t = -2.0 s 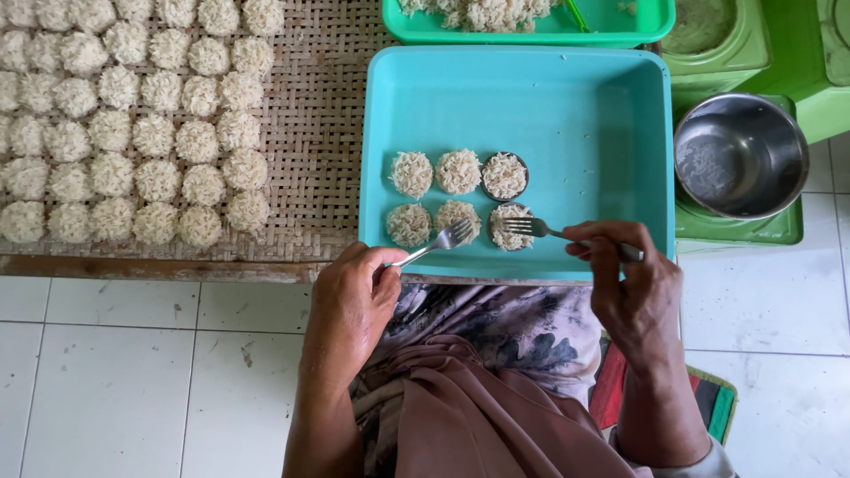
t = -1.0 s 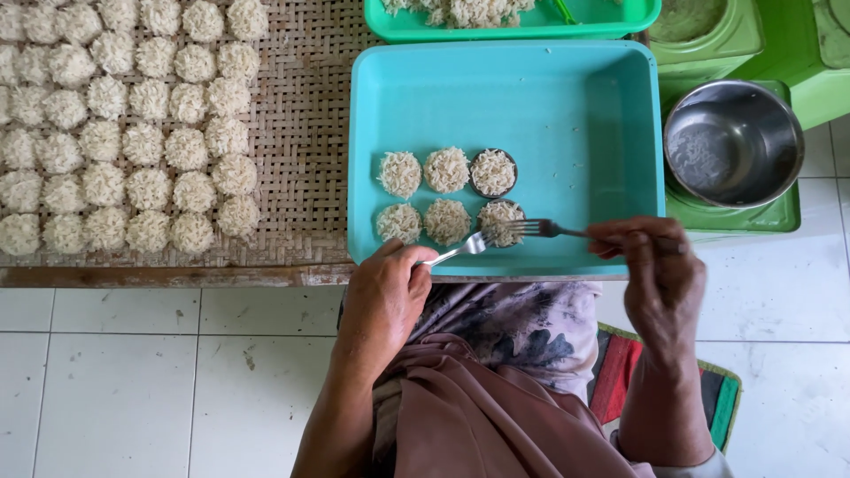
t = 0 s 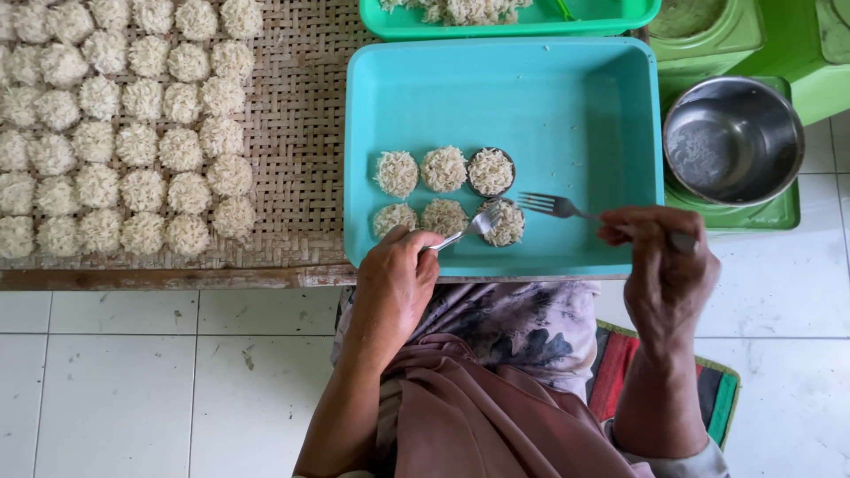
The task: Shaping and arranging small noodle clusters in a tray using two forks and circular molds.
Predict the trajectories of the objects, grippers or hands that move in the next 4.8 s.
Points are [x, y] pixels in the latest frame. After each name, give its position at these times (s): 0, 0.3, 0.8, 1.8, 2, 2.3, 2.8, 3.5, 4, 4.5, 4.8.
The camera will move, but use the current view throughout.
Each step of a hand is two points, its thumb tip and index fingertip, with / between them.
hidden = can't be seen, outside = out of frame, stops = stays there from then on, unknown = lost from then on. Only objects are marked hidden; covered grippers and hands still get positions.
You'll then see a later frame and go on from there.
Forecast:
metal fork: [454, 238] [442, 246] [472, 201] [384, 130] [386, 125] [386, 126] [386, 130] [389, 133] [395, 137] [390, 153] [393, 169]
metal fork: [598, 220] [586, 221] [520, 201] [361, 179] [360, 174] [360, 176] [361, 178] [363, 180] [366, 184] [361, 199] [363, 213]
handful of pale noodle bits: hidden hidden hidden hidden hidden hidden outside outside outside outside [498, 143]
left hand: [434, 258]/[436, 243] [420, 261]/[430, 250] [448, 224]/[460, 210] [369, 160]/[370, 159] [368, 158]/[371, 156] [369, 159]/[372, 157] [371, 162]/[373, 159] [372, 166]/[374, 163] [377, 171]/[376, 168] [370, 185]/[374, 188] [372, 196]/[376, 198]
right hand: [647, 218]/[633, 219] [627, 211]/[609, 222] [532, 231]/[517, 233] outside outside outside outside outside outside outside [497, 140]/[494, 130]

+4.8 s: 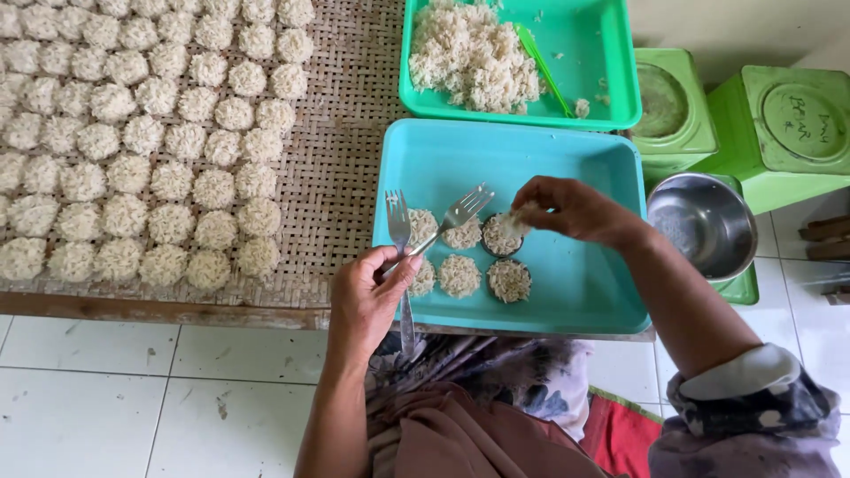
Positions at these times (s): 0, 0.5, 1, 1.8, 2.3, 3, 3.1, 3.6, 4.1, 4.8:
metal fork: [436, 235] [439, 240] [440, 242] [449, 244] [448, 245] [446, 236] [439, 235] [445, 231] [451, 249] [462, 256]
metal fork: [402, 274] [405, 278] [406, 279] [415, 279] [414, 279] [410, 271] [406, 268] [409, 262] [417, 280] [425, 287]
handful of pale noodle bits: [519, 219] [513, 221] [534, 203] [511, 276] hidden hidden hidden hidden hidden hidden
small lump of pale noodle bits: [582, 108] [582, 108] [582, 108] [582, 108] [582, 108] [582, 108] [582, 108] [592, 136] [513, 257] [517, 265]
left hand: [415, 258]/[414, 260] [420, 263]/[416, 262] [422, 265]/[417, 266] [431, 266]/[425, 265] [430, 266]/[424, 266] [428, 264]/[419, 258] [423, 261]/[415, 253] [426, 258]/[419, 248] [435, 268]/[427, 268] [442, 278]/[434, 277]
right hand: [520, 217]/[515, 208] [513, 225]/[506, 214] [529, 204]/[528, 194] [521, 273]/[512, 273] [539, 253]/[535, 246] [599, 105]/[599, 94] [592, 104]/[588, 89] [609, 129]/[600, 123] [517, 256]/[514, 249] [523, 258]/[518, 255]

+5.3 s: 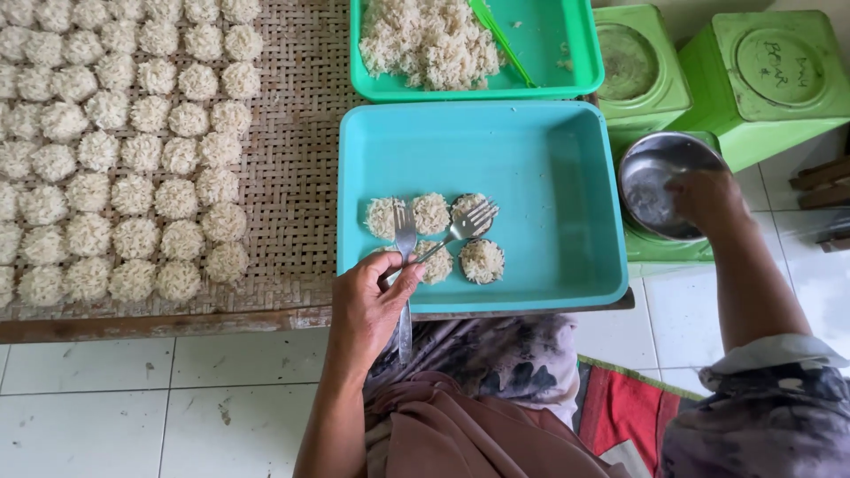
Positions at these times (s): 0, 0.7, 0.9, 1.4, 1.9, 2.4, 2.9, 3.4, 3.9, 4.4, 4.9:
metal fork: [441, 246] [443, 246] [444, 241] [511, 228] [558, 233] [487, 244] [459, 247] [447, 244] [435, 250] [420, 252] [409, 237]
metal fork: [405, 280] [408, 282] [407, 280] [472, 271] [512, 266] [656, 263] [624, 257] [548, 248] [543, 244] [545, 224] [535, 217]
left hand: [422, 273]/[412, 265] [425, 274]/[417, 266] [423, 268]/[416, 262] [480, 265]/[481, 258] [529, 269]/[522, 267] [466, 261]/[473, 243] [442, 267]/[443, 251] [423, 264]/[430, 252] [412, 269]/[422, 257] [403, 268]/[411, 256] [392, 252]/[398, 240]
right hand: [678, 203]/[672, 189] [688, 194]/[692, 205] [760, 266]/[758, 262] [544, 345]/[533, 296] [513, 326]/[503, 313] [678, 292]/[690, 277] [640, 268]/[651, 255] [555, 245]/[546, 245] [551, 241]/[542, 243] [549, 225]/[543, 227] [546, 218]/[537, 220]

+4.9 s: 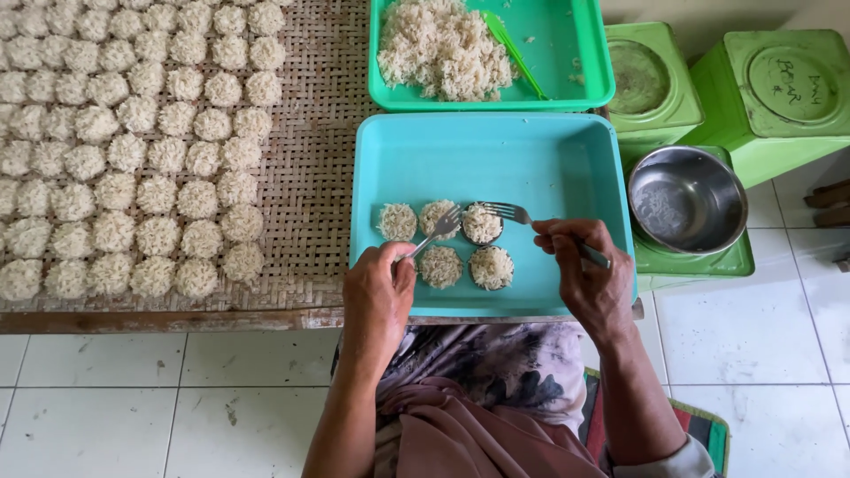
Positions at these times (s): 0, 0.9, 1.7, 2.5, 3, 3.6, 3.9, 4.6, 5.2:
metal fork: [421, 246] [434, 259] [441, 242] [445, 236] [428, 254] [442, 244] [435, 246] [433, 253] [430, 251]
metal fork: [545, 230] [514, 211] [542, 226] [540, 222] [550, 239] [552, 216] [540, 224] [532, 240] [533, 238]
left hand: [404, 260]/[411, 248] [418, 279]/[424, 268] [421, 260]/[428, 248] [424, 251]/[433, 243] [410, 265]/[420, 255] [427, 262]/[434, 253] [417, 258]/[427, 251] [414, 267]/[422, 259] [411, 265]/[419, 258]
right hand: [555, 231]/[547, 232] [523, 205]/[516, 206] [557, 218]/[548, 225] [545, 219]/[534, 222] [558, 237]/[549, 240] [562, 213]/[550, 216] [548, 223]/[540, 227] [536, 238]/[528, 240] [537, 237]/[529, 239]

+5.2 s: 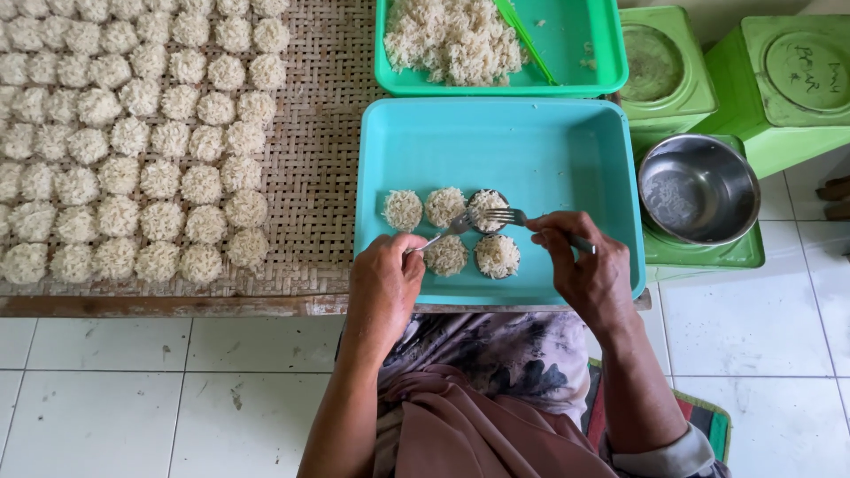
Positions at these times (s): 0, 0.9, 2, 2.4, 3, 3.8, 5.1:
metal fork: [434, 239] [459, 240] [448, 264] [448, 267] [444, 270] [445, 269] [440, 241]
metal fork: [541, 227] [563, 226] [566, 249] [563, 254] [555, 253] [562, 255] [560, 222]
left hand: [415, 254]/[424, 246] [437, 258]/[444, 246] [425, 283]/[434, 271] [427, 285]/[436, 275] [424, 284]/[433, 274] [426, 283]/[437, 273] [425, 254]/[431, 246]
right hand: [545, 226]/[537, 228] [572, 226]/[561, 225] [581, 238]/[570, 246] [574, 247]/[565, 251] [562, 249]/[549, 250] [575, 247]/[563, 250] [569, 218]/[557, 222]

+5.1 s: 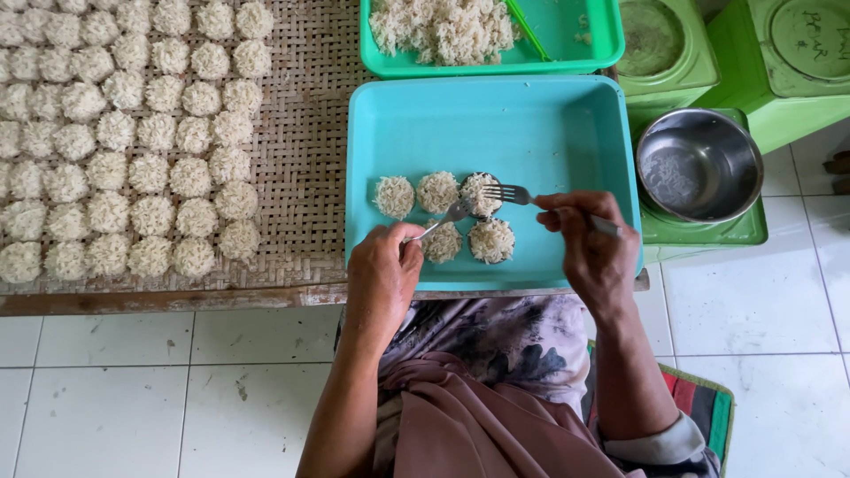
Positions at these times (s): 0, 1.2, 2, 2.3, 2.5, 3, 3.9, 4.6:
metal fork: [430, 230] [439, 238] [431, 236] [414, 231] [406, 235] [419, 229] [440, 233] [409, 236]
metal fork: [551, 206] [550, 219] [549, 215] [536, 210] [504, 206] [510, 191] [538, 210] [538, 178]
left hand: [415, 243]/[422, 235] [414, 257]/[422, 244] [410, 251]/[418, 241] [390, 251]/[399, 238] [382, 254]/[390, 242] [401, 246]/[408, 236] [419, 250]/[427, 239] [391, 254]/[399, 241]
right hand: [561, 202]/[549, 206] [560, 218]/[550, 219] [562, 212]/[550, 217] [547, 208]/[534, 212] [506, 207]/[496, 210] [518, 190]/[507, 194] [551, 206]/[536, 212] [549, 157]/[546, 167]

